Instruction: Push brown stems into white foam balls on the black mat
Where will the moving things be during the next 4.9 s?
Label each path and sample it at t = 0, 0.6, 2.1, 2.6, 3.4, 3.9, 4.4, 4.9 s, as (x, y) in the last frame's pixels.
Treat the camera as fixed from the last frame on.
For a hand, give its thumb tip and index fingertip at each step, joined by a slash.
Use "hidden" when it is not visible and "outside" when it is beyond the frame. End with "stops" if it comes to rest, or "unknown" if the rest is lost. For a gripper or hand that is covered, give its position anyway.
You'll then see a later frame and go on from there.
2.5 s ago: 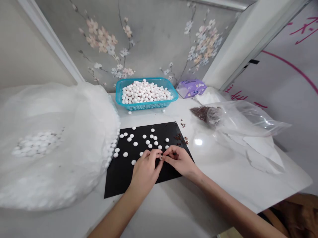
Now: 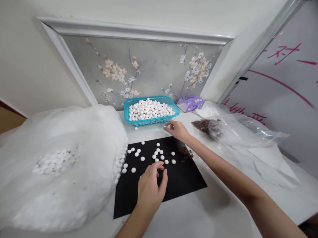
white foam ball: (166, 162) (169, 168) (171, 171) (171, 172) (172, 172) (172, 171) (172, 171) (174, 160)
left hand: (163, 171)/(163, 165) (169, 172)/(169, 168) (170, 173)/(170, 162) (170, 173)/(171, 163) (171, 173)/(172, 165) (171, 172)/(171, 165) (171, 172)/(171, 165) (168, 171)/(167, 165)
right hand: (164, 128)/(165, 128) (180, 157)/(177, 154) (177, 168)/(174, 170) (178, 174)/(172, 172) (180, 177)/(172, 172) (180, 177)/(171, 173) (181, 168)/(176, 169) (176, 162)/(171, 159)

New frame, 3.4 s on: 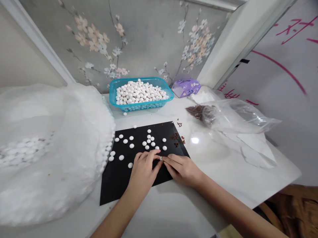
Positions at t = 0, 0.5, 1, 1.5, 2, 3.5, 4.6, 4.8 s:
white foam ball: (161, 159) (161, 158) (161, 158) (163, 148) (163, 96) hidden hidden hidden
left hand: (159, 160)/(161, 153) (160, 160)/(160, 153) (160, 160)/(160, 152) (157, 159)/(156, 153) (154, 163)/(157, 158) (154, 159)/(156, 155) (155, 159)/(157, 158) (154, 159)/(157, 158)
right hand: (169, 164)/(160, 160) (168, 164)/(160, 161) (170, 155)/(165, 156) (165, 150)/(161, 147) (163, 98)/(162, 93) (157, 155)/(160, 159) stops

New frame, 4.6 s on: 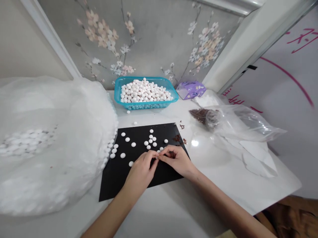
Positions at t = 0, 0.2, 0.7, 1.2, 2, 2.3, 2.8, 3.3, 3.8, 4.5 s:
white foam ball: (158, 157) (157, 157) (157, 156) (161, 129) hidden hidden hidden hidden hidden hidden
white foam ball: (158, 151) (158, 151) (158, 151) (158, 151) (161, 155) (162, 157) (161, 158) stops
small brown stem: hidden hidden hidden hidden hidden (179, 147) (164, 155) (161, 157) stops
left hand: (156, 159)/(158, 158) (156, 159)/(158, 158) (157, 159)/(155, 152) (154, 155)/(152, 149) (161, 160)/(165, 151) (159, 159)/(164, 155) (157, 160)/(159, 151) (158, 161)/(161, 154) stops
right hand: (159, 155)/(160, 158) (158, 154)/(162, 158) (165, 157)/(160, 149) (163, 132)/(160, 128) (185, 139)/(183, 141) (183, 149)/(180, 151) (164, 154)/(166, 160) (163, 156)/(163, 162) (163, 157)/(162, 159) (162, 157)/(160, 158)

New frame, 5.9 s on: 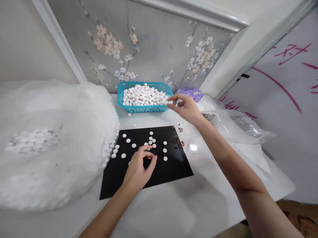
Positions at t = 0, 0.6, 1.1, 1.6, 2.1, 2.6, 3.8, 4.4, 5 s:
small brown stem: hidden hidden (176, 142) (171, 149) (169, 151) (165, 156) (162, 157) hidden hidden
left hand: (154, 157)/(152, 148) (155, 159)/(157, 154) (157, 160)/(160, 157) (164, 166)/(169, 161) (160, 163)/(162, 162) (159, 161)/(161, 159) (159, 161)/(160, 162) (159, 162)/(161, 164) (159, 161)/(162, 164)
right hand: (167, 104)/(167, 102) (179, 120)/(178, 119) (179, 142)/(177, 145) (173, 149)/(172, 152) (171, 151)/(170, 154) (167, 154)/(168, 157) (167, 159)/(160, 156) (168, 162)/(159, 160) (168, 161)/(160, 160)

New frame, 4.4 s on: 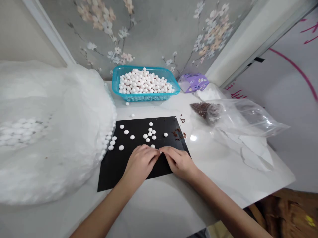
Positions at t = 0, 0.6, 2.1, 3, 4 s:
white foam ball: (160, 152) (161, 152) (170, 76) hidden hidden
white foam ball: (165, 134) (165, 134) (165, 134) (162, 141) (161, 153)
left hand: (158, 155)/(160, 157) (158, 154)/(161, 157) (154, 152)/(157, 148) (155, 151)/(157, 148) (158, 155)/(162, 153)
right hand: (168, 154)/(158, 152) (167, 154)/(159, 152) (173, 78)/(171, 74) (163, 143)/(162, 142) (178, 140)/(177, 142)

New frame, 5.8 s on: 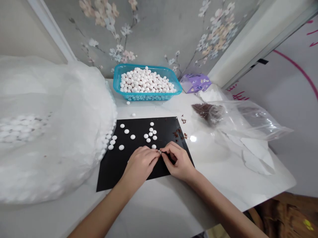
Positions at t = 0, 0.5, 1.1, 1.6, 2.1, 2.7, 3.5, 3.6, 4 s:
white foam ball: (160, 151) (160, 152) (160, 152) (159, 151) (170, 91) hidden hidden hidden hidden
white foam ball: (121, 147) (121, 147) (121, 147) (121, 147) (121, 147) (121, 147) (129, 153) (130, 154) (161, 159)
small brown stem: hidden hidden hidden hidden hidden hidden (173, 140) (172, 140) (168, 147)
left hand: (158, 155)/(161, 158) (158, 155)/(160, 159) (158, 155)/(160, 156) (157, 153)/(158, 154) (158, 158)/(158, 151) (148, 153)/(151, 158) unknown
right hand: (164, 154)/(162, 155) (166, 158)/(161, 157) (168, 153)/(162, 149) (162, 155)/(158, 150) (170, 97)/(168, 93) (183, 139)/(178, 139) (177, 141)/(174, 140) (176, 142)/(172, 142) (169, 145)/(170, 149)

